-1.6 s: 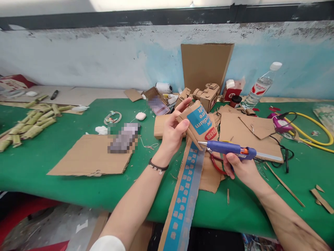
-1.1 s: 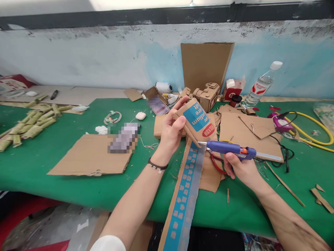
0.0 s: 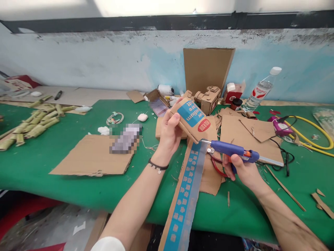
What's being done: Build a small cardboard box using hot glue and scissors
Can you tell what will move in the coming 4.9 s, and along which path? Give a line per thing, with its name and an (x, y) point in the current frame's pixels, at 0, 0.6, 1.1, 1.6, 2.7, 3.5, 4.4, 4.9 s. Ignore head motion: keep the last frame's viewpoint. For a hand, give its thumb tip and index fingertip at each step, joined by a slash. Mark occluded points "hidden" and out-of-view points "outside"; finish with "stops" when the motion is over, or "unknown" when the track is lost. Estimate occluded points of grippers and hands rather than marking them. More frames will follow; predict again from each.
small folded cardboard box with blue and red print: (195, 120) (193, 120) (193, 120) (200, 126) (196, 119) (201, 128) (215, 143) (213, 143)
blue hot glue gun: (233, 151) (242, 150) (241, 149) (252, 151) (247, 141) (244, 144) (248, 143) (248, 143)
left hand: (180, 111)/(183, 106) (179, 111)/(182, 108) (180, 111)/(182, 105) (200, 125)/(193, 129) (202, 129)/(199, 132) (191, 118)/(195, 112) (207, 129)/(206, 133) (204, 127)/(210, 122)
right hand: (229, 151)/(225, 165) (236, 154)/(230, 159) (234, 157)/(226, 155) (236, 154)/(231, 153) (257, 149)/(250, 135) (229, 148)/(236, 128) (224, 155)/(216, 139) (215, 156)/(214, 138)

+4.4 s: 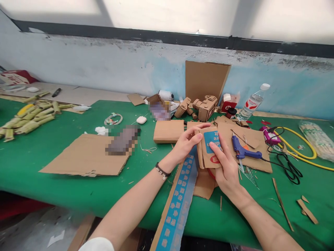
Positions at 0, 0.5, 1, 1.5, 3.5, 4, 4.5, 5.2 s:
small folded cardboard box with blue and red print: (210, 148) (209, 147) (206, 149) (207, 150) (204, 143) (204, 143) (203, 142) (208, 142)
left hand: (204, 134)/(203, 138) (201, 132)/(207, 128) (199, 132)/(208, 131) (199, 132)/(209, 130) unknown
right hand: (218, 160)/(211, 144) (209, 160)/(209, 142) (206, 162)/(200, 149) (204, 160)/(204, 148) (209, 154)/(204, 145) (208, 155)/(203, 146) (204, 155)/(201, 142) (212, 155)/(211, 143)

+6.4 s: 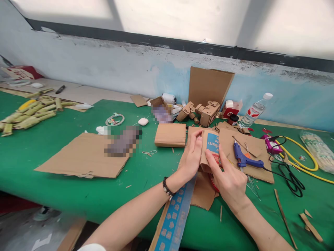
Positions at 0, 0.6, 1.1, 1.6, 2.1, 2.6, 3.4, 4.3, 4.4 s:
small folded cardboard box with blue and red print: (210, 149) (210, 149) (221, 145) (214, 144) (206, 143) (199, 134) (184, 125) (196, 142) (197, 145)
scissors with red and yellow handles: (212, 183) (212, 183) (212, 183) (212, 183) (212, 183) (214, 171) (234, 156) (250, 148) (243, 151)
right hand: (218, 163)/(207, 152) (212, 164)/(206, 152) (225, 159)/(225, 144) (224, 162)/(223, 145) (210, 163)/(207, 147) (215, 172)/(214, 161) (237, 161)/(239, 154) (243, 153)/(249, 143) (238, 158)/(243, 147)

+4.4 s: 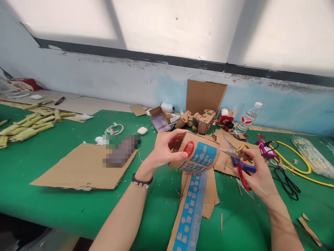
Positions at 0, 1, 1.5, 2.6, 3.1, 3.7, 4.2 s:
small folded cardboard box with blue and red print: (195, 153) (197, 158) (196, 158) (197, 158) (200, 160) stops
scissors with red and yellow handles: (237, 156) (234, 161) (235, 163) (232, 159) (234, 161) (234, 161) (243, 157)
left hand: (189, 157)/(189, 135) (190, 163)/(194, 142) (188, 162)/(191, 141) (189, 164)/(194, 142) (192, 167)/(198, 145) stops
right hand: (235, 164)/(239, 153) (232, 168)/(232, 159) (232, 170)/(234, 164) (228, 172)/(231, 160) (231, 169)/(232, 163) (234, 167)/(236, 166) (237, 163)/(242, 165)

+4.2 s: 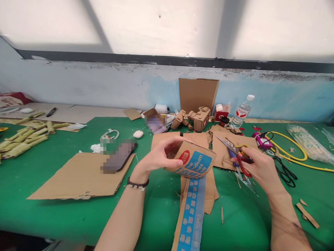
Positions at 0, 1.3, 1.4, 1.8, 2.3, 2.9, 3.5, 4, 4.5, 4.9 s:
small folded cardboard box with blue and red print: (193, 158) (195, 159) (195, 159) (195, 159) (193, 158) (191, 151) (190, 150) (195, 154) (190, 142) (198, 146)
scissors with red and yellow handles: (236, 151) (226, 157) (226, 157) (226, 158) (227, 156) (232, 150) (236, 149) (232, 151) (240, 143) (234, 150)
left hand: (185, 165)/(190, 143) (189, 166)/(193, 145) (189, 166)/(193, 145) (189, 166)/(193, 145) (186, 164)/(191, 144) (185, 144)/(187, 133) (183, 141)/(184, 132) (190, 146)/(192, 133) (184, 134)/(181, 125) (195, 146)/(188, 133)
right hand: (233, 157)/(238, 159) (226, 164)/(228, 159) (226, 165)/(229, 160) (225, 165)/(231, 164) (226, 161)/(233, 163) (231, 156)/(235, 148) (242, 154)/(244, 148) (234, 155)/(238, 149) (239, 149)/(243, 145) (226, 151)/(228, 150)

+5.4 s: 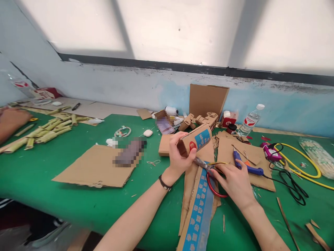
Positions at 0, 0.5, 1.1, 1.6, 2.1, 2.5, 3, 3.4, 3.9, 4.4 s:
small folded cardboard box with blue and red print: (195, 141) (215, 157) (217, 166) (217, 167) (217, 167) (217, 168) (216, 168) (216, 168) (224, 163) (224, 163)
scissors with red and yellow handles: (210, 169) (224, 190) stops
left hand: (195, 147)/(184, 135) (213, 169)/(210, 148) (214, 179)/(219, 146) (214, 181)/(219, 152) (212, 177)/(218, 152) (214, 177)/(220, 154) (209, 174)/(219, 153) (212, 176)/(219, 156) (215, 168)/(220, 156) (215, 169)/(222, 157)
right hand: (214, 169)/(215, 168) (208, 172)/(225, 146) (222, 182)/(224, 159) (220, 183)/(221, 163) (220, 181)/(222, 163) (221, 183)/(221, 163) (219, 186)/(222, 162) (217, 187)/(222, 167) (216, 181)/(225, 164) (217, 179)/(225, 165)

